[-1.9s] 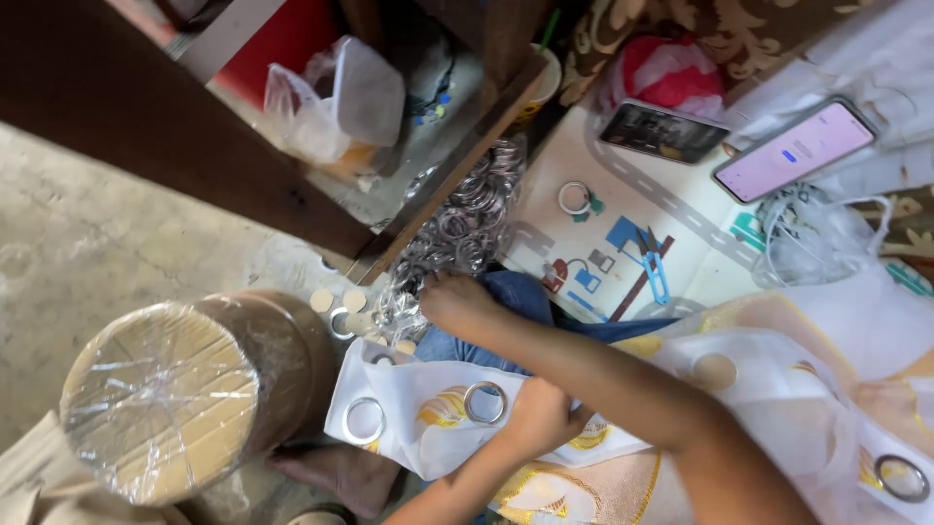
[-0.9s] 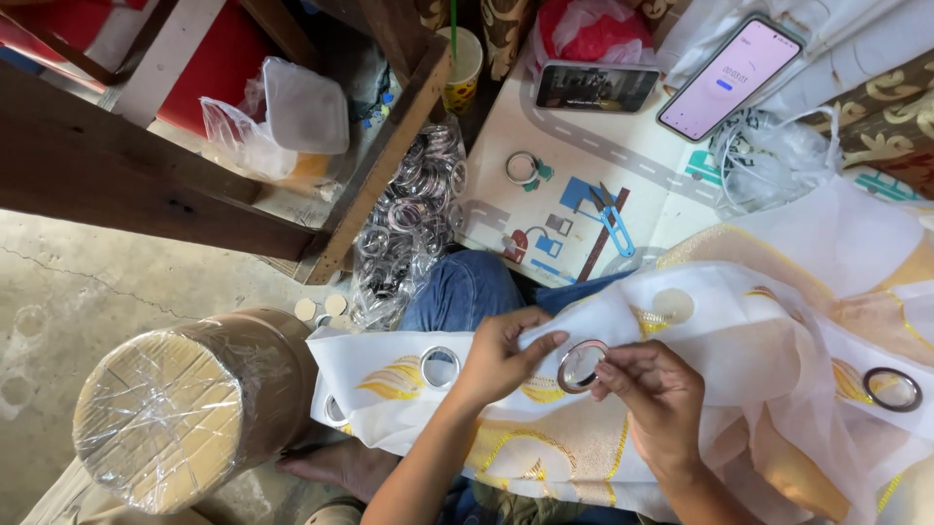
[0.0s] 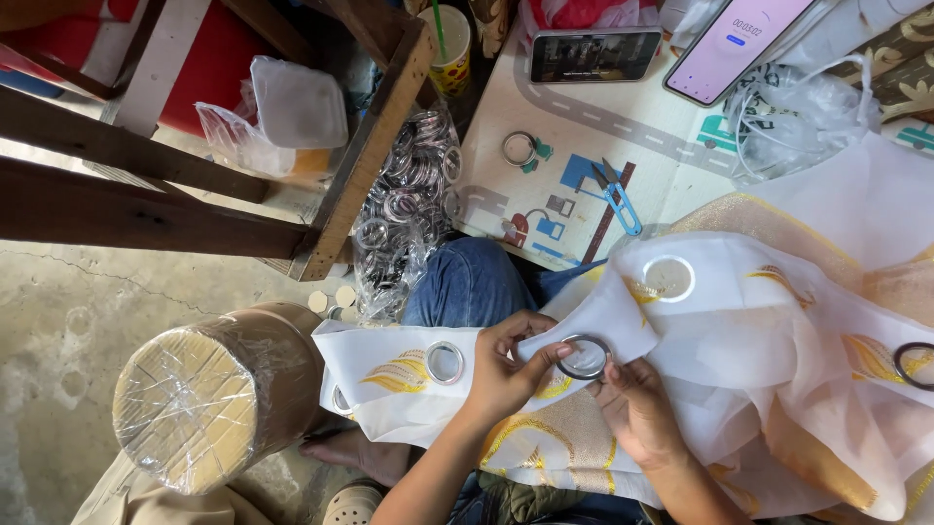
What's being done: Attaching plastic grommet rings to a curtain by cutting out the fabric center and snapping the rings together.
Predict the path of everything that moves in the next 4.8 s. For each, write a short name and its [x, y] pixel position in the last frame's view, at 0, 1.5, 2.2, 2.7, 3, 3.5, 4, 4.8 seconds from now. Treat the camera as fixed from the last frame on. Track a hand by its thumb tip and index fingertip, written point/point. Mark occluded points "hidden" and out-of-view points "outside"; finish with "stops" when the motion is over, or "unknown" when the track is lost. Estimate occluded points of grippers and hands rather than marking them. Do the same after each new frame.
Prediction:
white sheer curtain with gold pattern: [715, 350] [706, 359] [699, 355] [691, 353] [692, 351] [689, 352] [689, 358] [649, 351]
silver grommet ring: [582, 356] [590, 345] [594, 332] [585, 326] [581, 326] [576, 334] [568, 347] [604, 383]
left hand: [571, 347]/[560, 335] [583, 334]/[564, 344] [581, 332]/[572, 327] [575, 328]/[564, 326] [571, 331]/[557, 327] [566, 319]/[564, 325] [565, 319]/[555, 331] [520, 400]/[514, 367]
right hand: [606, 366]/[590, 338] [575, 362]/[577, 345] [588, 355]/[600, 364] [565, 329]/[574, 361] [583, 333]/[584, 361] [590, 336]/[585, 347] [586, 353]/[584, 383] [669, 375]/[662, 373]

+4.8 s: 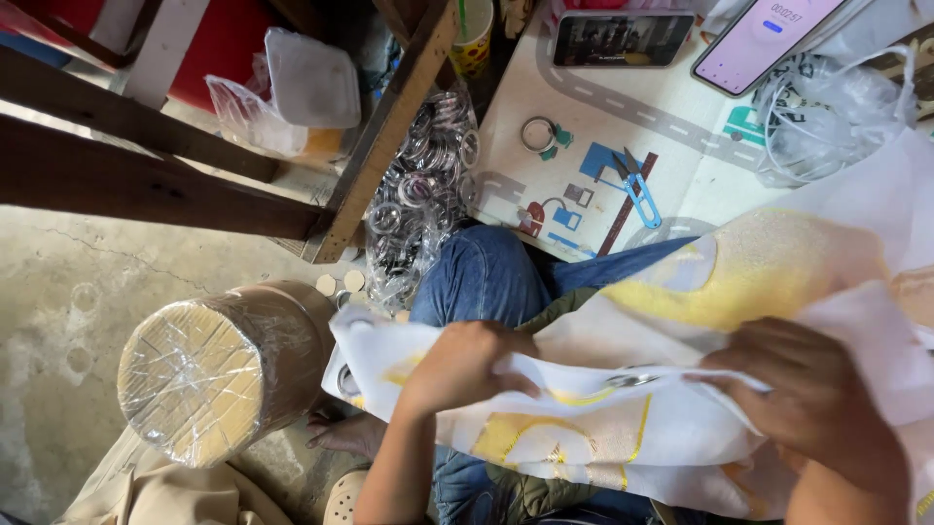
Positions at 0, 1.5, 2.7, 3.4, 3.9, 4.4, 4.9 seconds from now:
white sheer curtain with gold pattern: [679, 350] [696, 377] [678, 366] [674, 380] [661, 379] [668, 351] [678, 335]
silver grommet ring: [630, 381] [679, 336] [651, 311] [760, 404] [736, 333] [696, 267] [497, 332]
left hand: [541, 395]/[535, 361] [443, 333]/[444, 317] [389, 328]/[402, 302] [323, 361]/[352, 317] [347, 333]/[367, 291] [550, 394]/[558, 385] [496, 337]/[499, 319]
right hand: [700, 376]/[693, 373] [744, 324]/[754, 315] [664, 308]/[669, 270] [766, 391]/[762, 376] [748, 328]/[768, 342] [694, 294]/[721, 319] [708, 433]/[730, 367]

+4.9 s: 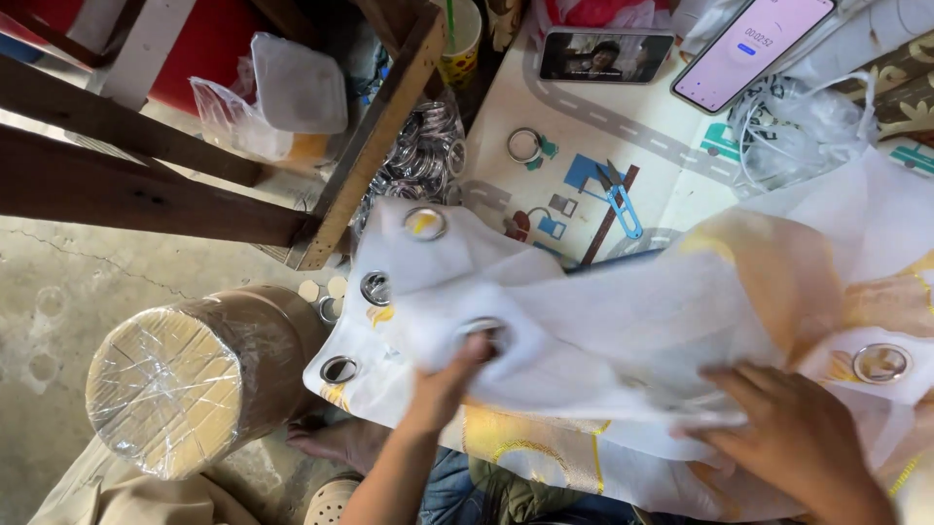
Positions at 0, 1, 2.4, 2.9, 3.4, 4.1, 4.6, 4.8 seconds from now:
white sheer curtain with gold pattern: [657, 343] [656, 360] [647, 371] [649, 383] [655, 391] stops
silver grommet ring: [482, 338] [538, 270] [580, 298] [576, 303] [579, 317] [584, 324] [589, 324] [589, 333]
blue thread snips: [620, 201] [616, 189] [629, 299] [626, 305] [640, 316] [645, 316] [643, 314] [627, 320]
left hand: [481, 344]/[484, 325] [511, 265]/[514, 256] [560, 304]/[560, 269] [540, 281]/[564, 275] [547, 285]/[570, 293] [554, 288]/[564, 299] [559, 289]/[566, 302] [562, 293]/[564, 313]
right hand: [685, 438]/[705, 374] [600, 209]/[616, 181] [611, 298]/[628, 293] [612, 300]/[625, 302] [629, 315]/[643, 310] [632, 322]/[655, 312] [627, 322]/[649, 309] [610, 334]/[627, 314]

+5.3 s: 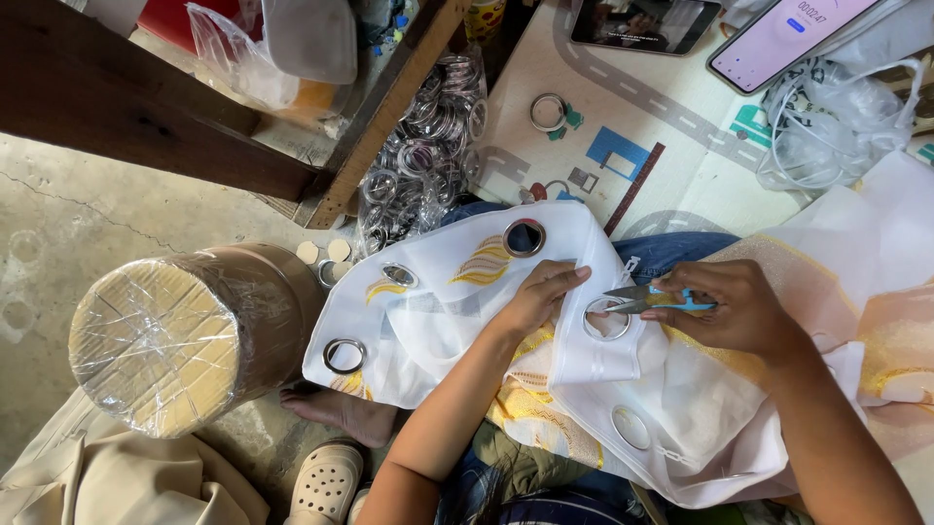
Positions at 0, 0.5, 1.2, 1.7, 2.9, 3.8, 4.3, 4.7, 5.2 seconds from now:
silver grommet ring: [607, 318] [605, 323] [602, 332] [600, 333] [605, 316] [607, 297] [607, 299] [602, 295] [603, 293]
blue thread snips: [657, 300] [645, 299] [667, 295] [648, 320] [668, 319] [665, 312] [687, 305] [686, 297] [669, 302]
left hand: [588, 270]/[592, 294] [590, 278]/[594, 298] [595, 283]/[602, 309] [592, 283]/[570, 302] [584, 270]/[597, 285] [574, 258]/[594, 275] [577, 261]/[593, 274] [574, 256]/[598, 269] [575, 255]/[601, 269]
right hand: [648, 320]/[657, 288] [625, 316]/[654, 302] [659, 325]/[661, 294] [645, 341]/[649, 324] [658, 339]/[686, 325] [658, 334]/[675, 317] [678, 331]/[704, 311] [680, 319]/[702, 302] [659, 323]/[685, 312]

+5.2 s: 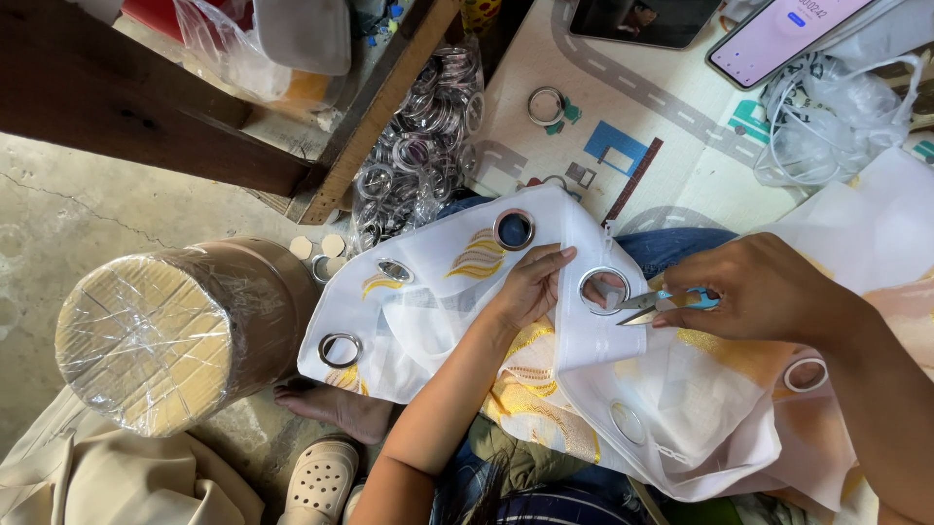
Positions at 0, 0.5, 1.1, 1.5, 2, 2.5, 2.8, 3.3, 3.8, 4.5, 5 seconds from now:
white sheer curtain with gold pattern: [671, 365] [669, 363] [671, 359] [665, 363] [663, 366] [657, 376] [658, 379] [655, 377] [651, 377] [644, 377] [641, 376]
silver grommet ring: [603, 290] [607, 290] [607, 283] [604, 276] [603, 272] [603, 271] [605, 268] [603, 266] [604, 263] stops
blue thread snips: [670, 300] [664, 305] [665, 305] [654, 308] [659, 314] [637, 307] [642, 307] [637, 304] [633, 301] [628, 302] [618, 291]
left hand: [575, 252]/[601, 267] [574, 253]/[588, 261] [571, 250]/[588, 256] [571, 245]/[592, 248] [566, 242]/[591, 245] [573, 238]/[593, 240] [572, 239]/[593, 241] [566, 238]/[591, 237] [561, 242]/[581, 242] stops
right hand: [660, 322]/[686, 310] [659, 319]/[679, 310] [655, 320]/[679, 309] [643, 321]/[670, 313] [642, 327]/[672, 317] [623, 307]/[646, 311] [626, 303]/[649, 315] [625, 307]/[650, 302] [617, 297]/[640, 303] [613, 303]/[640, 302] [608, 288]/[630, 300]

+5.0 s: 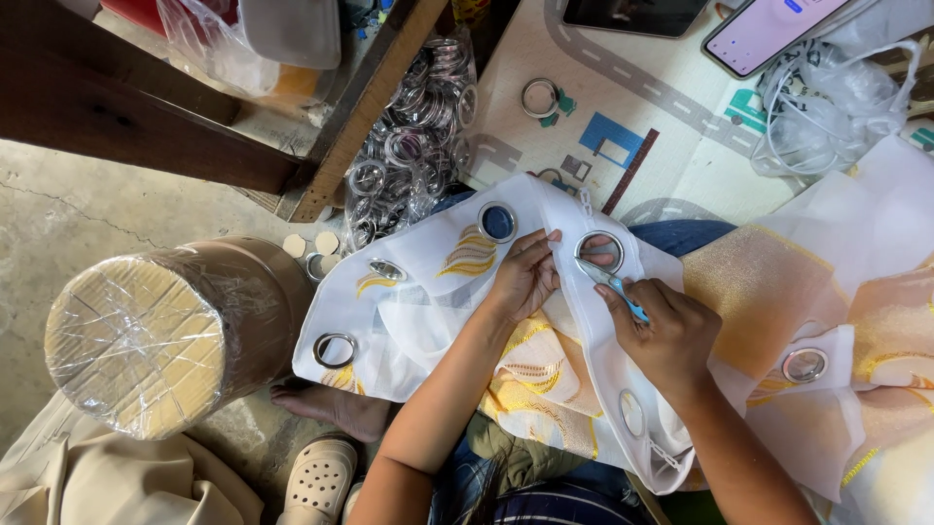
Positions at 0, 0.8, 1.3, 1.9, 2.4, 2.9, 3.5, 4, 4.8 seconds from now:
white sheer curtain with gold pattern: [639, 372] [663, 335] [688, 355] [663, 366] [657, 367] [655, 369] [671, 377] [659, 371] [681, 394]
silver grommet ring: [600, 252] [590, 262] [624, 315] [625, 321] [616, 319] [615, 330] [616, 326] [593, 323] [603, 360]
blue thread snips: [616, 287] [702, 370] [751, 360] [685, 347] [677, 342] [678, 345] [688, 332] [680, 331] [656, 347]
left hand: [554, 236]/[574, 233] [558, 290]/[567, 264] [634, 342]/[635, 331] [645, 350]/[649, 313] [628, 354]/[632, 319] [622, 359]/[634, 327] [582, 341]/[629, 327] [547, 337]/[557, 326] [578, 329]/[605, 367]
right hand: [606, 284]/[628, 295] [719, 375]/[708, 343] [740, 378]/[767, 338] [678, 351]/[696, 347] [669, 345]/[688, 348] [666, 350]/[689, 352] [674, 346]/[704, 319] [668, 348]/[692, 322] [648, 363]/[672, 339]

